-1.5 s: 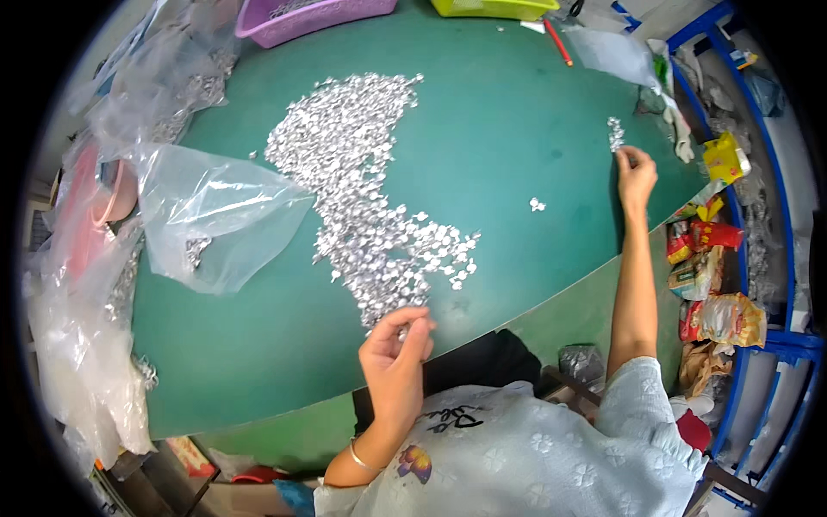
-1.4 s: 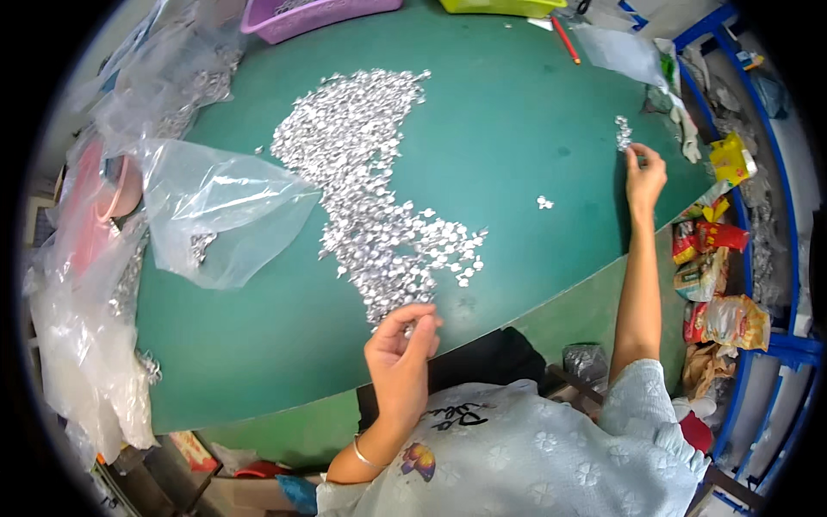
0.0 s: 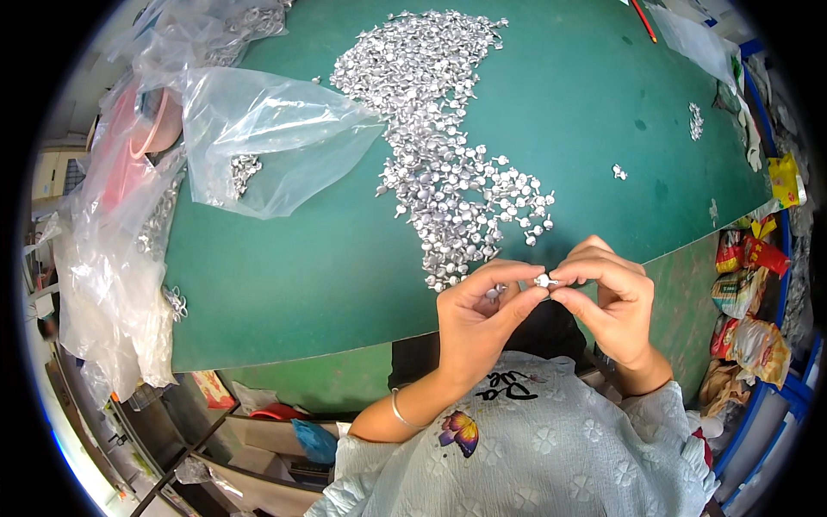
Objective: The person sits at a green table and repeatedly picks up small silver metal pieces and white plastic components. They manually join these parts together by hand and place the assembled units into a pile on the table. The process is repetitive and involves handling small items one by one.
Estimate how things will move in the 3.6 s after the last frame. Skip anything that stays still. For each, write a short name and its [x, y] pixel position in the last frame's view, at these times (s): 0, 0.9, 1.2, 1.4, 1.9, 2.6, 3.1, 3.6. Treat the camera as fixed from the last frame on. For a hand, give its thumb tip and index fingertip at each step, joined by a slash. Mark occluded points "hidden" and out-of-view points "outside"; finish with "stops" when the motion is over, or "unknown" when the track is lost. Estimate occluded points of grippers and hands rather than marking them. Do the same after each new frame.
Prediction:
small silver metal piece: [544, 280] [588, 294] [603, 299] [604, 297] [695, 132] hidden hidden hidden
small silver metal piece: [549, 199] [549, 199] [549, 199] [549, 199] [549, 199] [548, 202] [554, 255] [564, 284]
handful of small silver parts: [494, 293] [534, 295] [544, 300] [544, 299] [508, 282] [504, 290] [510, 273] [515, 295]
left hand: [536, 293]/[537, 272] [577, 305]/[581, 284] [587, 311]/[596, 290] [584, 306]/[592, 277] [544, 282]/[545, 260] [537, 286]/[540, 270] [550, 274]/[545, 241] [554, 301]/[556, 271]
right hand: [555, 292]/[555, 276] [582, 303]/[594, 289] [593, 309]/[608, 296] [595, 299]/[610, 289] [697, 138]/[699, 137] [566, 201]/[567, 194] [565, 250]/[568, 245] [567, 288]/[572, 274]

